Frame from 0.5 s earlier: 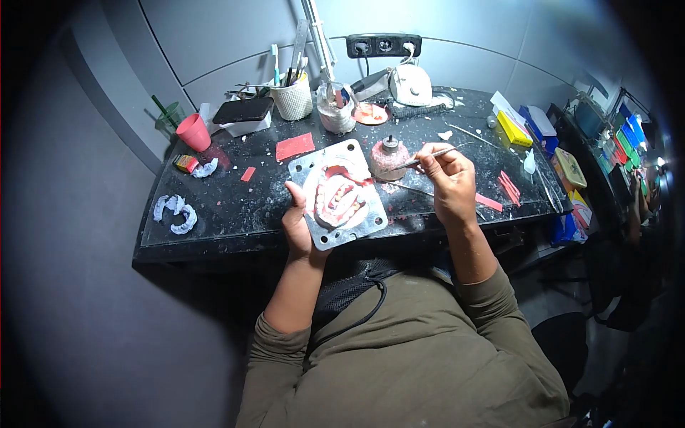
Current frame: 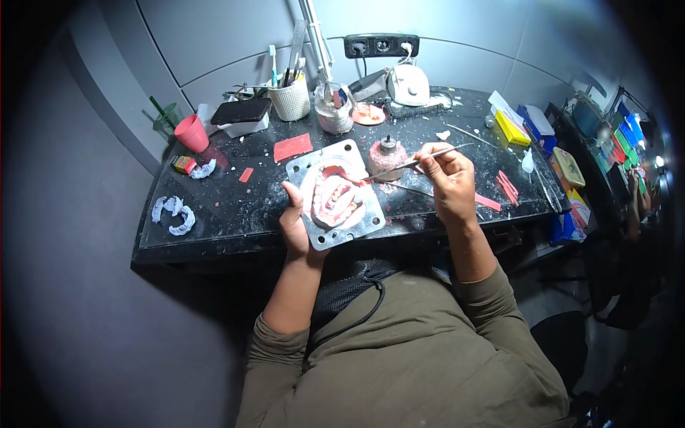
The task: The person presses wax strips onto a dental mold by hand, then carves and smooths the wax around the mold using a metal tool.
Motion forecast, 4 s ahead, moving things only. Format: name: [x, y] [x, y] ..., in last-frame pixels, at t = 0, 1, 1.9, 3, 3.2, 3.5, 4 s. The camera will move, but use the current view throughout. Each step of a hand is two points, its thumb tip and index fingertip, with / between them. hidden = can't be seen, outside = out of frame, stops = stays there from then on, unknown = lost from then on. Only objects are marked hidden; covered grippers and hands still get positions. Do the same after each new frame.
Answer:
metal wax carving tool: [417, 162] [456, 126] [444, 123] [434, 141] [422, 155] [419, 159] [417, 159]
right hand: [423, 157]/[419, 155] [440, 127]/[434, 124] [436, 121]/[433, 120] [431, 140]/[427, 139] [422, 154]/[417, 153] [418, 157]/[413, 156] [417, 159]/[412, 156]

